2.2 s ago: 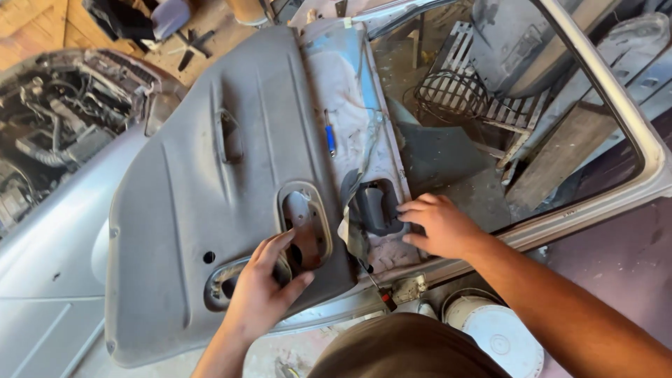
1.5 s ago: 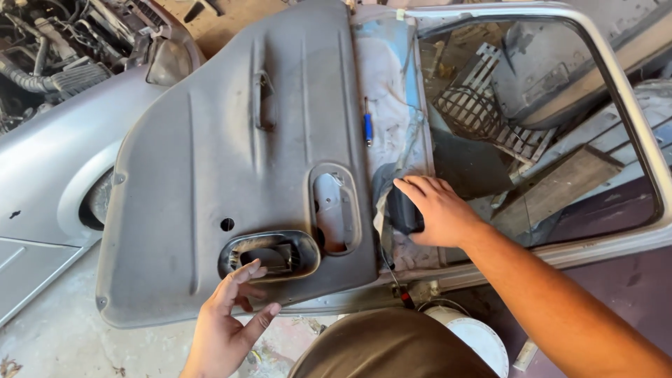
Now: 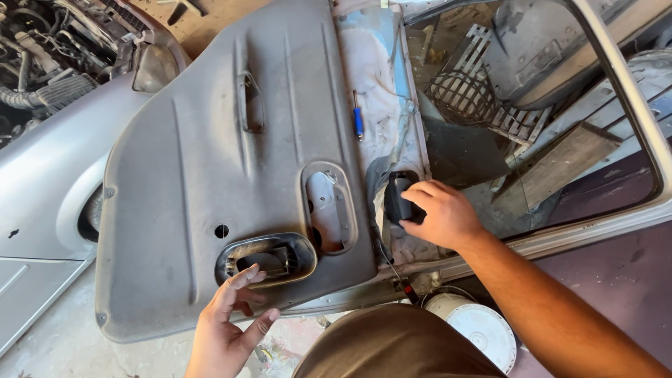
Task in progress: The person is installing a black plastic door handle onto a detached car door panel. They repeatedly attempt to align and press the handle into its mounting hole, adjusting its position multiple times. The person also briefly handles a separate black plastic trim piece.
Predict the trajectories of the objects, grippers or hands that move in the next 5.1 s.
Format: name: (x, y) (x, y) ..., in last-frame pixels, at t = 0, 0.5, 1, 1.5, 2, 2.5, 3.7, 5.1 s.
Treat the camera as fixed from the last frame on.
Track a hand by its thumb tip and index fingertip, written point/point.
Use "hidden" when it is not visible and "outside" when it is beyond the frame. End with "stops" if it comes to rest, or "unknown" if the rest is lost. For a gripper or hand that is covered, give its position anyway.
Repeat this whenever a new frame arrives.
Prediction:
black plastic door handle: (403, 198) (409, 187) (406, 197) (408, 185) (406, 183) (404, 185) (404, 197) (407, 193)
left hand: (276, 318)/(256, 270) (272, 323)/(250, 276) (275, 321)/(254, 273) (278, 320)/(258, 271) (287, 318)/(270, 271) (418, 274)/(416, 229) (418, 271)/(404, 247) (419, 274)/(408, 249)
right hand: (406, 221)/(404, 194) (412, 195)/(412, 181) (410, 220)/(406, 185) (402, 183)/(399, 169) (402, 174)/(397, 168) (403, 193)/(401, 171) (407, 218)/(400, 190) (409, 216)/(398, 175)

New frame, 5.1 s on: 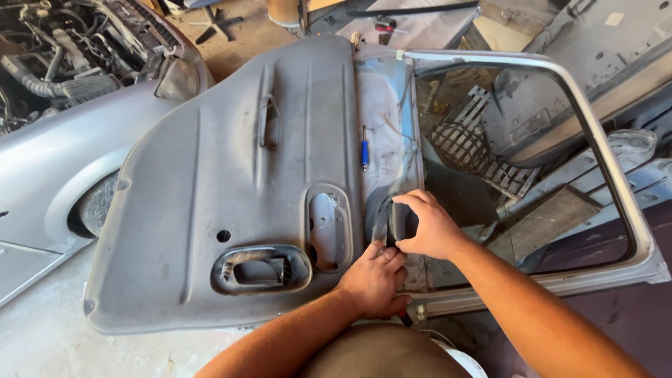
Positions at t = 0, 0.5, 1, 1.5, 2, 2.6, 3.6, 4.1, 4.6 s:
black plastic door handle: (401, 220) (403, 218) (402, 212) (405, 221) (406, 213) (409, 209) (414, 207) (410, 202) (405, 205)
translucent plastic liner sheet: (378, 213) (378, 213) (376, 215) (383, 197) (390, 188) (386, 188) (377, 226) (375, 183) (373, 221)
left hand: (406, 299)/(397, 274) (406, 296)/(399, 267) (403, 285)/(390, 259) (384, 228)/(383, 219) (378, 204)/(382, 191) (380, 214)/(388, 209) (364, 229)/(378, 209) (375, 223)/(380, 207) (369, 223)/(374, 223)
right hand: (402, 243)/(395, 202) (410, 239)/(402, 201) (410, 209)/(404, 195) (410, 243)/(403, 212) (416, 234)/(411, 197) (403, 227)/(418, 194) (406, 228)/(426, 194) (397, 223)/(421, 187) (388, 228)/(422, 186)

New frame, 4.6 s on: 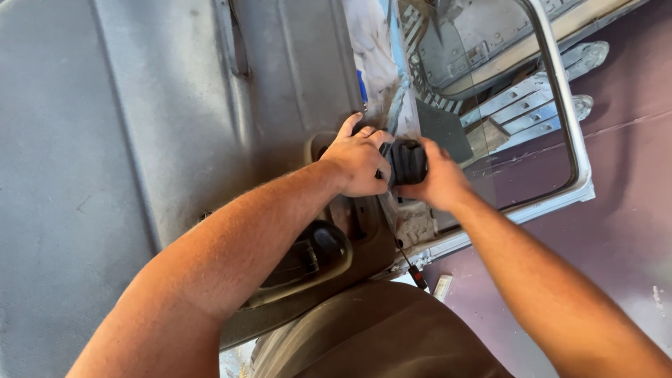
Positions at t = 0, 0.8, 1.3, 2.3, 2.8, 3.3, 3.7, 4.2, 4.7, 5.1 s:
black plastic door handle: (407, 163) (412, 162) (415, 174) (416, 159) (426, 158) (438, 167) (440, 163) (437, 170) (451, 167) (456, 173)
black oval trim bezel: (306, 258) (306, 258) (306, 258) (306, 258) (306, 258) (306, 258) (306, 258) (306, 258) (306, 258) (347, 256)
translucent plastic liner sheet: (390, 184) (394, 134) (395, 151) (397, 185) (403, 187) (397, 191) (395, 192) (394, 191) (427, 185) (427, 185)
left hand: (383, 186)/(382, 185) (382, 181)/(382, 167) (378, 174)/(387, 162) (389, 194)/(387, 176) (391, 196)/(389, 176) (388, 191)/(388, 177) (388, 187)/(384, 177) (386, 187)/(384, 176) (393, 173)/(418, 126) (332, 310)/(334, 214)
right hand: (395, 190)/(421, 141) (423, 185)/(424, 157) (415, 196)/(426, 160) (398, 178)/(415, 164) (398, 177)/(419, 166) (415, 200)/(425, 148) (426, 186)/(422, 152) (424, 184)/(426, 156) (425, 194)/(430, 146) (436, 218)/(444, 180)

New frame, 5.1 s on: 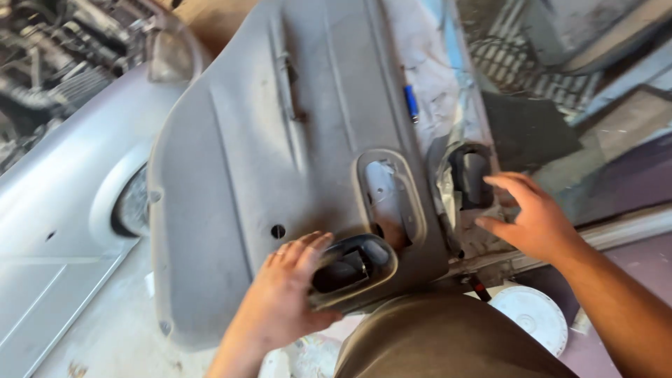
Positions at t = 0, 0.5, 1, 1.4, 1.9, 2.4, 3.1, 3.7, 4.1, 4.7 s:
black oval trim bezel: (346, 270) (342, 274) (397, 272) (396, 297) (287, 302) (255, 292) (232, 285) (228, 284) (231, 291) (241, 302)
lock rod with red and black knob: (479, 289) (479, 289) (479, 289) (467, 293) (458, 277) (515, 232) (509, 207) (534, 289) stops
translucent plastic liner sheet: (446, 189) (446, 189) (446, 189) (446, 189) (446, 189) (465, 201) (445, 192) (441, 189) (433, 191) (435, 198)
left hand: (335, 315)/(328, 234) (311, 293)/(364, 269) (395, 304)/(420, 270) (432, 356)/(392, 277) (304, 335)/(298, 289) (267, 322)/(266, 277) (241, 313)/(245, 270) (240, 311)/(243, 267) (247, 317)/(245, 273) (257, 330)/(254, 284)
right hand: (483, 225)/(489, 181) (490, 265)/(486, 232) (502, 294)/(489, 261) (473, 325)/(449, 284) (462, 295)/(455, 275) (496, 244)/(500, 223) (488, 213)/(494, 197) (482, 232)/(480, 216) (459, 199)/(461, 210) (479, 213)/(483, 202)

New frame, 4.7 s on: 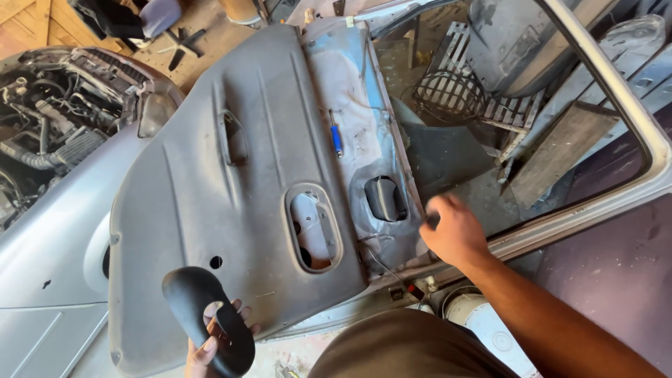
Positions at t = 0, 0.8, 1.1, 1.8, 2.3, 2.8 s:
black oval trim bezel: (209, 319) (206, 342) (211, 333) (216, 325) (212, 334) (205, 332)
translucent plastic liner sheet: (385, 215) (389, 220) (389, 220) (370, 226) stops
left hand: (213, 340)/(220, 302) (209, 365)/(223, 322) (213, 356)/(222, 315) (218, 349)/(225, 307) (213, 357)/(222, 316) (210, 356)/(217, 313)
right hand: (425, 226)/(429, 216) (410, 211)/(420, 197) (423, 231)/(429, 216) (382, 218)/(382, 182) (393, 233)/(385, 184) (427, 284)/(424, 267)

